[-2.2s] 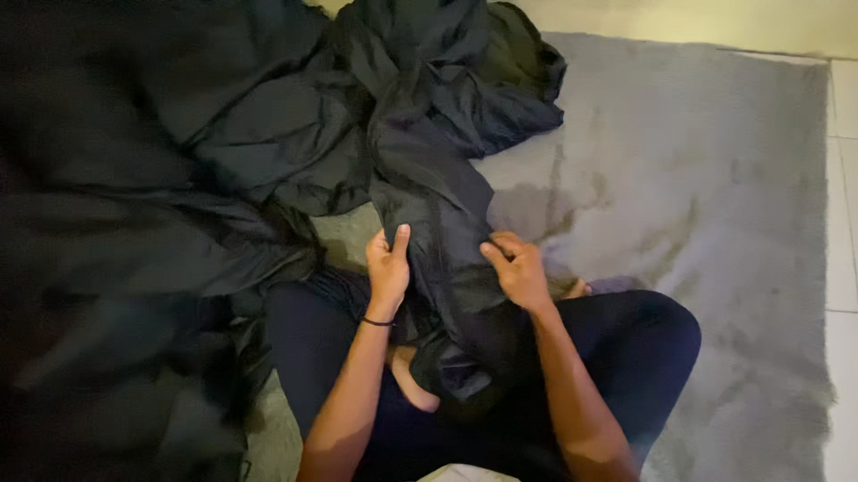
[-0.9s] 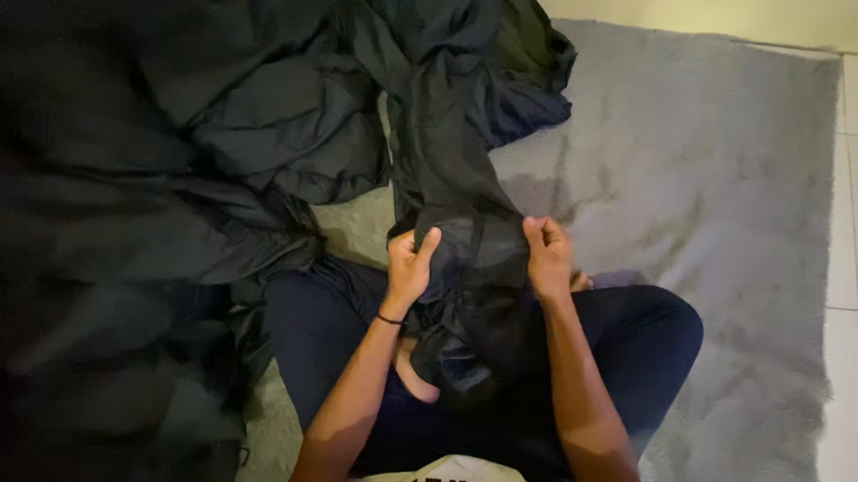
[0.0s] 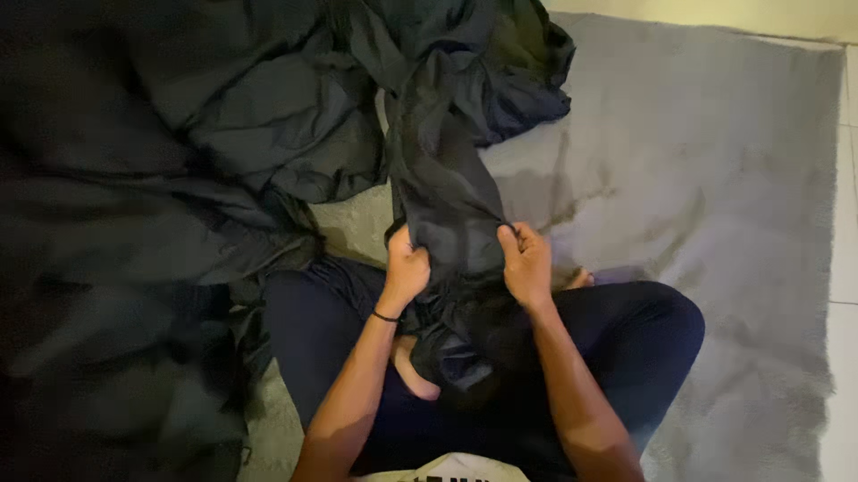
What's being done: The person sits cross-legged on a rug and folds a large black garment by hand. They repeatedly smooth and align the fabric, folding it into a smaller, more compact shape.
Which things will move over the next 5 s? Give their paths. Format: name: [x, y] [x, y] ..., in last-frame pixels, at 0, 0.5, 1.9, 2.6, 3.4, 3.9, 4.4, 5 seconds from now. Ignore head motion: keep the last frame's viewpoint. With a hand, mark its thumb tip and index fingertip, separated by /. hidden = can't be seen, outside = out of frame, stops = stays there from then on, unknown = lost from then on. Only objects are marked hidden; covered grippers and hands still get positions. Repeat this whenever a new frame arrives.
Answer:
left hand: [422, 248]/[437, 233] [412, 244]/[429, 234] [449, 243]/[445, 230] [432, 227]/[439, 218] [431, 223]/[428, 205] [427, 219]/[429, 208] [421, 218]/[427, 219] [436, 224]/[434, 224]
right hand: [511, 229]/[503, 240] [518, 223]/[517, 234] [499, 240]/[510, 249] [499, 238]/[507, 259] [506, 231]/[501, 239] [516, 225]/[512, 227] [522, 221]/[523, 224] [477, 247]/[489, 232]

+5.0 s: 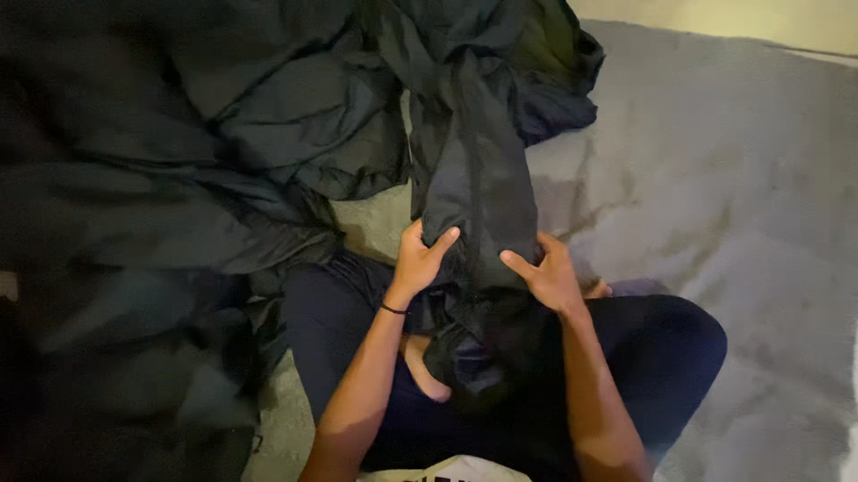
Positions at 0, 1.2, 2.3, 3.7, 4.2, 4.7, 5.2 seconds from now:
left hand: [456, 227]/[454, 227] [452, 226]/[444, 222] [421, 220]/[430, 220] [454, 217]/[450, 236] [459, 222]/[448, 240] [452, 235]/[441, 248] [447, 215]/[454, 237]
right hand: [497, 251]/[508, 238] [532, 230]/[530, 243] [523, 233]/[526, 240] [530, 228]/[527, 247] [535, 229]/[531, 243] [532, 236]/[532, 253] [528, 235]/[530, 254]

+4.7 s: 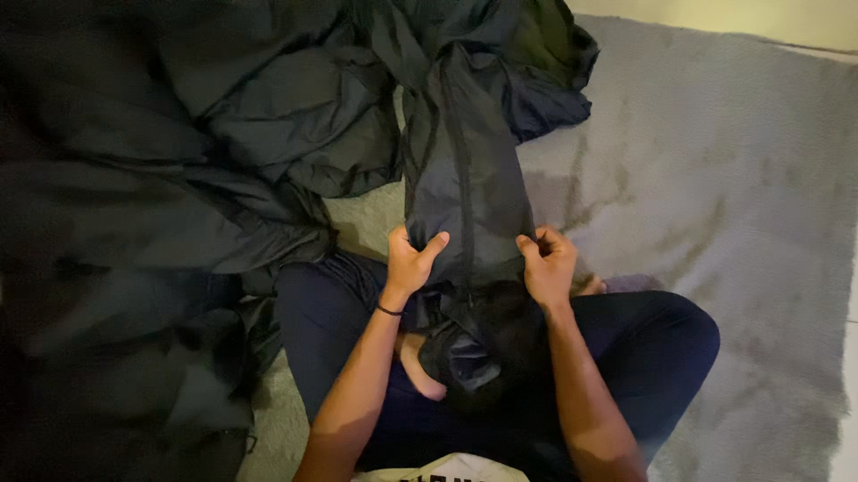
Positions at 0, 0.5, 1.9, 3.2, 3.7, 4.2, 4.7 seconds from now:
left hand: [446, 233]/[434, 246] [440, 213]/[447, 235] [427, 223]/[428, 222] [448, 231]/[447, 236] [425, 217]/[427, 216] [429, 225]/[423, 217] [439, 224]/[432, 230]
right hand: [525, 233]/[526, 250] [522, 232]/[524, 251] [523, 227]/[531, 257] [526, 254]/[551, 276] [518, 234]/[520, 249] [518, 246]/[526, 259] [536, 225]/[525, 249]

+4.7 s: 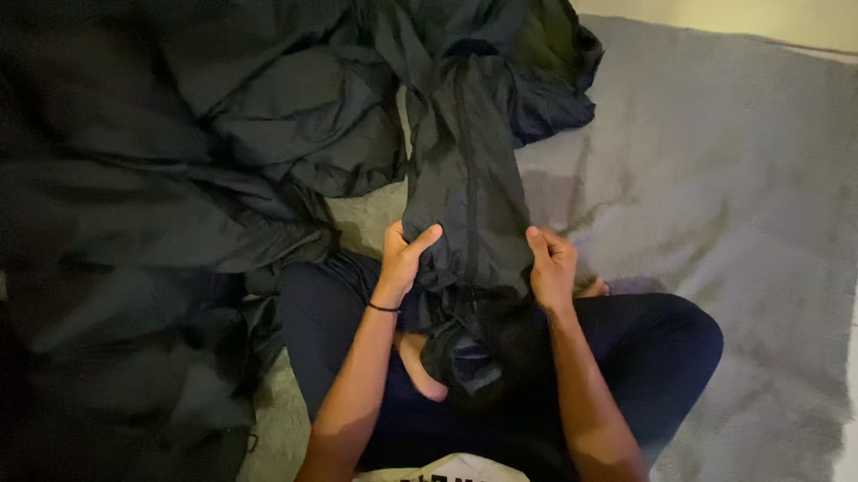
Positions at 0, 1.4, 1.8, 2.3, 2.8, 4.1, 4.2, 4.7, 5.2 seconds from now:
left hand: [441, 226]/[435, 231] [423, 216]/[423, 233] [421, 220]/[430, 235] [422, 215]/[422, 231] [422, 221]/[396, 206] [460, 226]/[454, 212] [456, 226]/[446, 204] [433, 252]/[426, 225] [453, 249]/[451, 244]
right hand: [540, 227]/[527, 251] [545, 224]/[540, 241] [551, 226]/[541, 244] [549, 225]/[539, 244] [550, 221]/[539, 238] [523, 228]/[520, 244] [522, 229]/[523, 241] [514, 268]/[516, 269] [505, 251]/[501, 256]

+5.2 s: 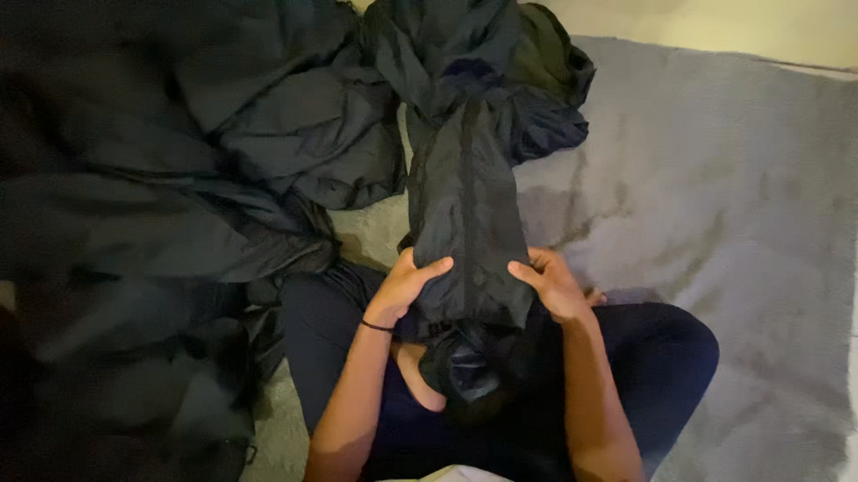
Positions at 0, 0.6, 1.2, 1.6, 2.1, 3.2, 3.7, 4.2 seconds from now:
left hand: [451, 258]/[449, 254] [449, 252]/[450, 249] [446, 219]/[446, 224] [446, 223]/[445, 224] [455, 238]/[449, 237] [448, 227]/[447, 232] [449, 228]/[448, 222] [446, 228]/[446, 234]
right hand: [502, 260]/[498, 266] [514, 243]/[508, 247] [520, 241]/[513, 249] [515, 243]/[515, 252] [510, 246]/[507, 251] [509, 247]/[504, 260] [537, 230]/[522, 251] [539, 229]/[535, 248]

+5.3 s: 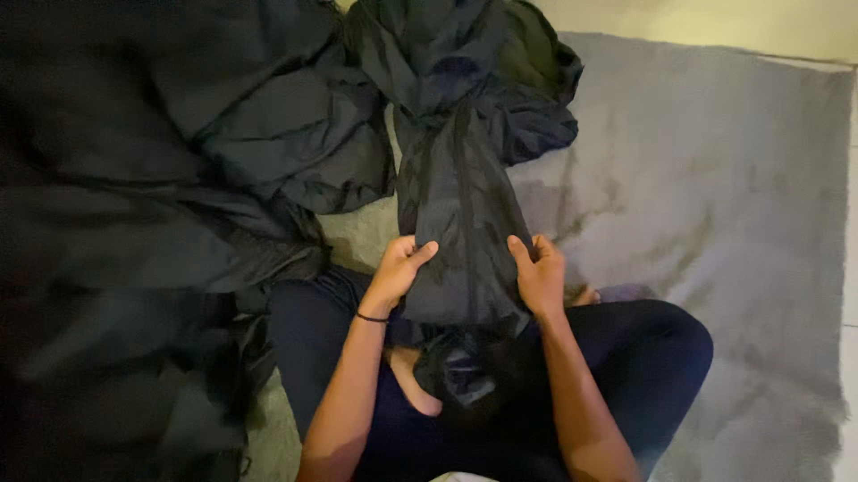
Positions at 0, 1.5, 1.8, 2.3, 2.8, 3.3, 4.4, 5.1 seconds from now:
left hand: [432, 243]/[433, 254] [411, 220]/[421, 238] [422, 221]/[430, 219] [424, 231]/[425, 233] [432, 229]/[437, 235] [428, 245]/[439, 227] [432, 235]/[431, 252] [445, 246]/[445, 258]
right hand: [515, 237]/[521, 260] [518, 231]/[517, 253] [512, 233]/[511, 239] [503, 255]/[505, 257] [506, 251]/[508, 250] [498, 256]/[504, 252] [508, 261]/[507, 262] [503, 253]/[506, 256]

